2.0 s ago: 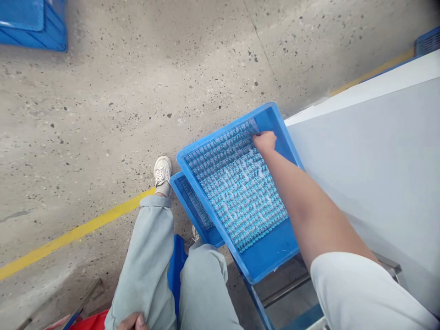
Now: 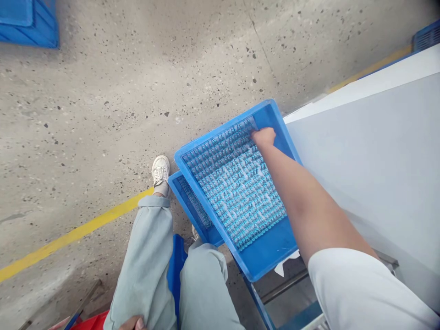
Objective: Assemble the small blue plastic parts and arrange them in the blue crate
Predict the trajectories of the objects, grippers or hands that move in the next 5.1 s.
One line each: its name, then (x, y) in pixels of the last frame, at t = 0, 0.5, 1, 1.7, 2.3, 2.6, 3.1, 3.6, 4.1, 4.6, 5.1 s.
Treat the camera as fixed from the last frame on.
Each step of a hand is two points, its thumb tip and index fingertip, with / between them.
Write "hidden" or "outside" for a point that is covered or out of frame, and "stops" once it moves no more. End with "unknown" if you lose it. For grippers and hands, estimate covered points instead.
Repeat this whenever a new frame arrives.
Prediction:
small blue plastic part: hidden hidden (253, 172) (234, 319) (192, 199) (210, 200) (232, 206) (231, 202) (228, 200) stops
right hand: (252, 133)/(256, 135) (254, 134)/(257, 137) (253, 167)/(253, 177) outside (256, 174)/(254, 172) (263, 132)/(264, 130) (253, 130)/(254, 129) (251, 131)/(253, 130) (258, 134)/(258, 132) (254, 138)/(256, 136) (254, 136)/(257, 136)

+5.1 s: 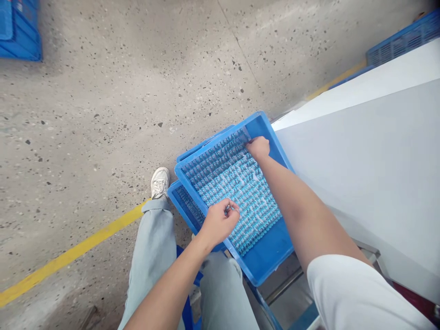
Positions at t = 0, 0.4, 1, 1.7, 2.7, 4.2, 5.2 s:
right hand: (247, 145)/(249, 144) (248, 143)/(250, 142) (247, 142)/(249, 141) (256, 141)/(254, 143) (253, 144)/(253, 143) (252, 148)/(252, 150) (249, 153)/(251, 152)

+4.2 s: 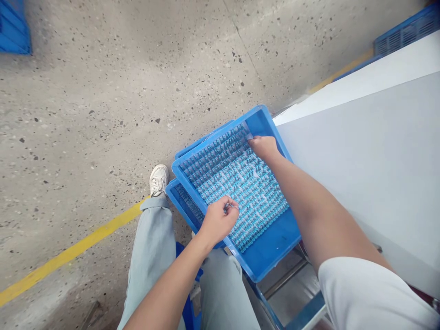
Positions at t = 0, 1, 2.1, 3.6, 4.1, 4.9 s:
right hand: (252, 144)/(252, 146) (250, 149)/(251, 148) (243, 145)/(245, 144) (248, 147)/(249, 146) (248, 147)/(249, 145) (245, 149)/(246, 147)

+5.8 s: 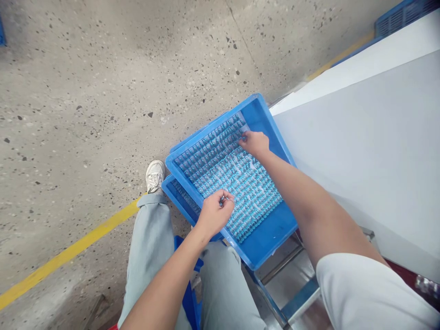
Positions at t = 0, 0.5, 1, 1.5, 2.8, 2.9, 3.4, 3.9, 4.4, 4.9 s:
left hand: (232, 202)/(234, 203) (233, 202)/(233, 202) (232, 202)/(233, 202) (232, 201)/(233, 202) (184, 251)/(191, 237) (167, 287)/(174, 268) outside outside outside outside
right hand: (241, 141)/(242, 137) (240, 141)/(240, 138) (238, 144)/(238, 140) (238, 143)/(237, 141) (235, 319)/(233, 286) outside/(232, 297) outside outside outside outside

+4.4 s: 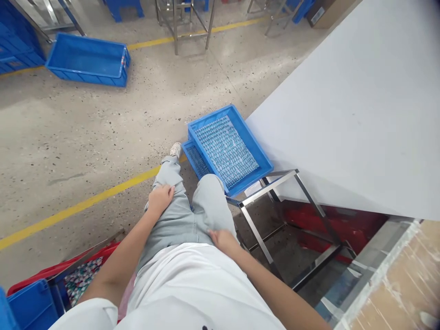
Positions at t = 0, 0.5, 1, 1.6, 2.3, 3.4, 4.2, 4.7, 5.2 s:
left hand: (173, 188)/(169, 192) (176, 191)/(172, 197) (191, 153)/(191, 158) (203, 145)/(199, 148) (201, 142)/(200, 144) (199, 149)/(195, 153) stops
right hand: (211, 226)/(214, 239) (224, 196)/(224, 200) (227, 188)/(234, 185) (226, 185)/(226, 188) (222, 185)/(223, 187) (235, 141)/(236, 143) (235, 143)/(235, 143) stops

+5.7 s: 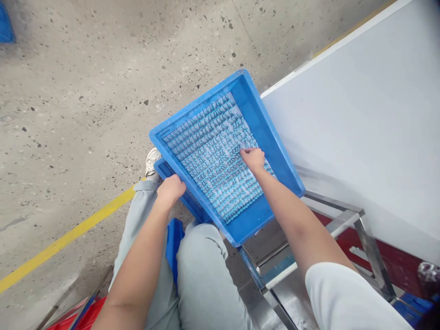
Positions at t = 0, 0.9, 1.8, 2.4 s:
right hand: (242, 150)/(243, 153) (249, 142)/(251, 144) (246, 146)/(246, 145) (254, 150)/(254, 148)

